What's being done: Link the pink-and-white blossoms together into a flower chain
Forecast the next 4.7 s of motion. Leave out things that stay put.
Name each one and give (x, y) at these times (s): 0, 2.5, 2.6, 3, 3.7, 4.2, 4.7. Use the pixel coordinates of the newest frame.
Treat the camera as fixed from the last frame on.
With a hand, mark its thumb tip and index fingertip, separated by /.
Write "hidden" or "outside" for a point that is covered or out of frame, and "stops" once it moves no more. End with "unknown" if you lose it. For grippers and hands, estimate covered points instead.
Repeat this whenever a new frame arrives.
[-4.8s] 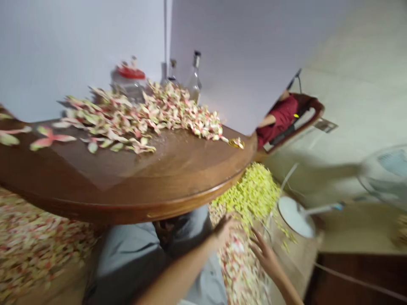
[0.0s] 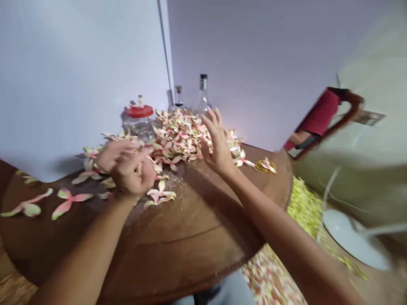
pink-and-white blossom: hidden (181, 155) (178, 156) (176, 156) stops
right hand: (203, 142)/(196, 119) (187, 153)/(185, 148) (185, 156)/(183, 152) (186, 160)/(181, 152) (184, 165)/(179, 157) (184, 163)/(179, 156) (185, 157)/(189, 167)

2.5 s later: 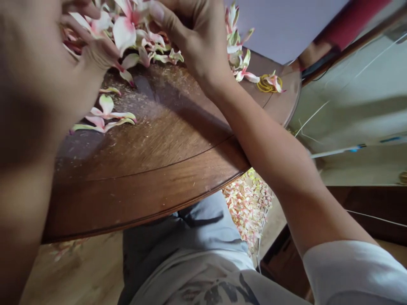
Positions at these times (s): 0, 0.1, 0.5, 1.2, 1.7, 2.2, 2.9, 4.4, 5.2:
pink-and-white blossom: (127, 21) (113, 14) outside (107, 18) outside outside (120, 42) (119, 82) (121, 88)
right hand: (135, 4)/(136, 7) outside/(128, 11) (128, 7)/outside (125, 26)/outside (125, 17)/outside outside/(144, 41) outside/(139, 52) (113, 38)/(135, 74) (102, 36)/(124, 72)

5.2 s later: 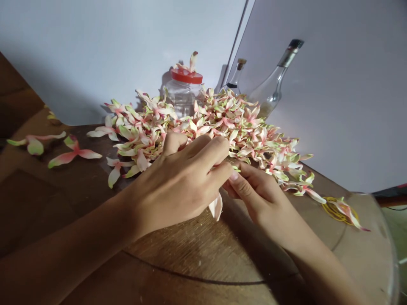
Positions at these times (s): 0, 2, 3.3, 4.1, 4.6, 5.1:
pink-and-white blossom: (217, 202) (236, 166) (226, 175) (229, 181) (267, 163) (242, 169)
left hand: (213, 174)/(212, 182) outside (221, 172)/(223, 170) (189, 151)/(186, 160) unknown
right hand: (225, 171)/(221, 186) (248, 167)/(252, 176) (221, 180)/(226, 190) (228, 178)/(248, 190) (273, 144)/(265, 160) (256, 157)/(254, 177)

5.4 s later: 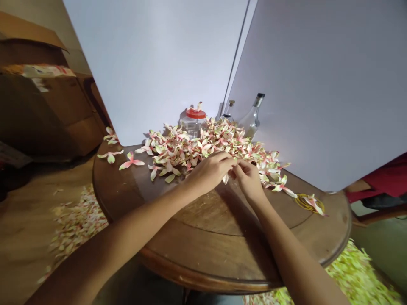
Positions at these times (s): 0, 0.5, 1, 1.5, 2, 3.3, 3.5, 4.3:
pink-and-white blossom: (228, 173) (217, 172) (218, 173) (220, 172) (208, 207) (204, 213) (206, 213) (206, 207)
left hand: (229, 163)/(237, 165) (223, 164)/(222, 167) (222, 166)/(222, 166) (222, 168)/(222, 165) (213, 199)/(213, 193) (209, 204)/(211, 195) (209, 203)/(211, 195) (209, 198)/(210, 190)
right hand: (230, 161)/(231, 172) (224, 165)/(222, 175) (222, 166)/(222, 174) (221, 165)/(224, 174) (208, 206)/(212, 213) (207, 211)/(205, 208) stops

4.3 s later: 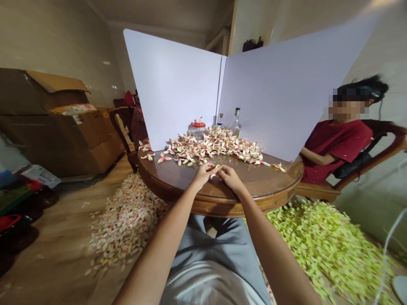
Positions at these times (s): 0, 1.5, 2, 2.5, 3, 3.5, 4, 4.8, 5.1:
pink-and-white blossom: (216, 171) (217, 173) (218, 173) (217, 174) (214, 173) (210, 173) (212, 174) (215, 177) (221, 178)
pink-and-white blossom: hidden hidden hidden hidden (234, 166) (270, 173) hidden hidden hidden
right hand: (215, 170)/(215, 170) (217, 169)/(217, 171) (220, 168)/(218, 168) (219, 168)/(218, 170) (239, 160)/(236, 159) (229, 163)/(227, 163) unknown

